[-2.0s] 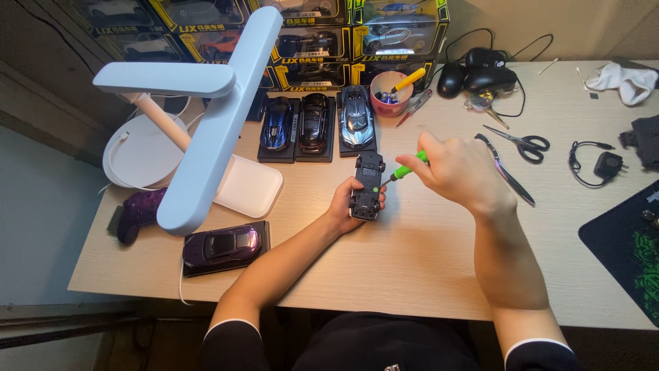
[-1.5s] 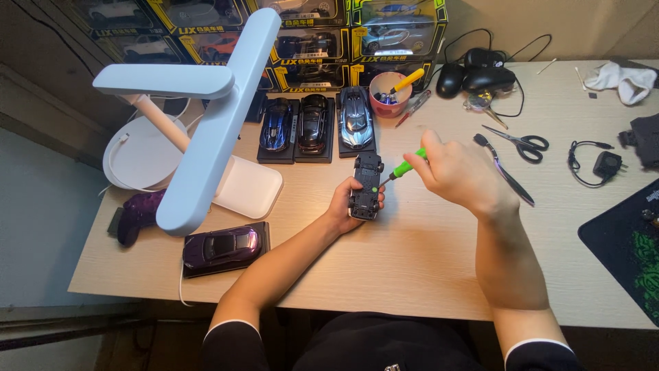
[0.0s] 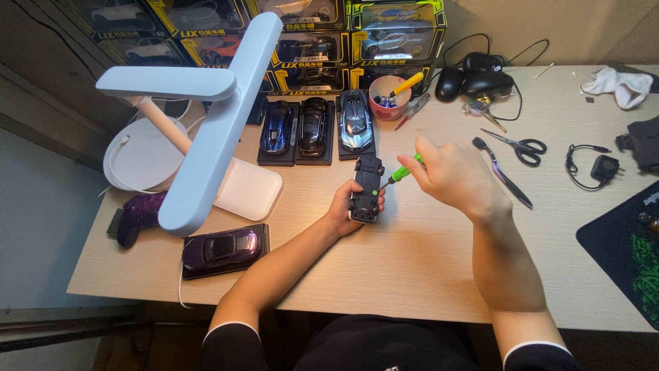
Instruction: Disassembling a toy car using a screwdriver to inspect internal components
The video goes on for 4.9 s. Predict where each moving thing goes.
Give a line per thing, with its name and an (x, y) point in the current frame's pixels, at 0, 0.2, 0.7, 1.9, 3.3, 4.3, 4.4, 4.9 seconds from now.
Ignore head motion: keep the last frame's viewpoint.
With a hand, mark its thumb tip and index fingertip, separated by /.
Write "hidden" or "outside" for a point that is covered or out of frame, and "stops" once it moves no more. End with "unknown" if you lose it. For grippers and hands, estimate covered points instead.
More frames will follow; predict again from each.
right hand: (402, 159)/(429, 161) (413, 159)/(420, 155) (405, 158)/(419, 154) (403, 168)/(413, 157) (404, 168)/(426, 162) (401, 171)/(422, 163) (401, 168)/(425, 162) (402, 163)/(413, 158)

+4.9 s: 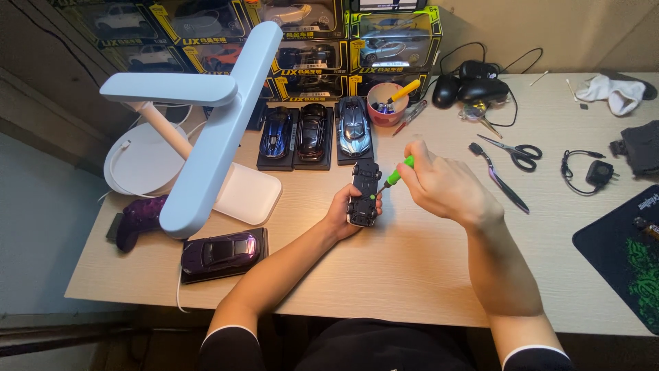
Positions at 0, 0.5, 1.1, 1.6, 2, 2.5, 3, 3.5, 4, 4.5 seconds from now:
green-handled screwdriver: (399, 172) (402, 176) (403, 177) (402, 175) (399, 158) (374, 172) (379, 180) stops
left hand: (361, 190)/(378, 192) (361, 190)/(378, 192) (361, 191)/(378, 192) (361, 190)/(378, 192) (358, 184)/(378, 190) (353, 174)/(378, 185) (357, 176)/(383, 191) stops
right hand: (399, 168)/(410, 162) (411, 158)/(423, 172) (400, 170)/(428, 173) (405, 174)/(417, 167) (412, 150)/(411, 147) (386, 164)/(381, 160) (377, 169)/(405, 176) (392, 173)/(394, 168) (393, 162)/(412, 173) (388, 172)/(405, 171)

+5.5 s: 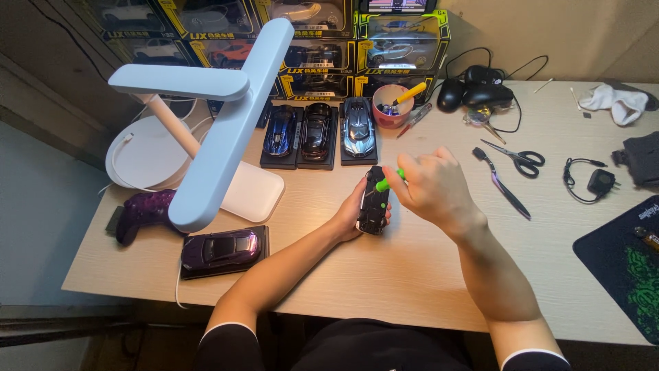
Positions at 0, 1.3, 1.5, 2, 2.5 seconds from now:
right hand: (386, 169)/(411, 179) (398, 175)/(408, 167) (387, 177)/(409, 170) (389, 173)/(416, 169) (391, 183)/(408, 176)

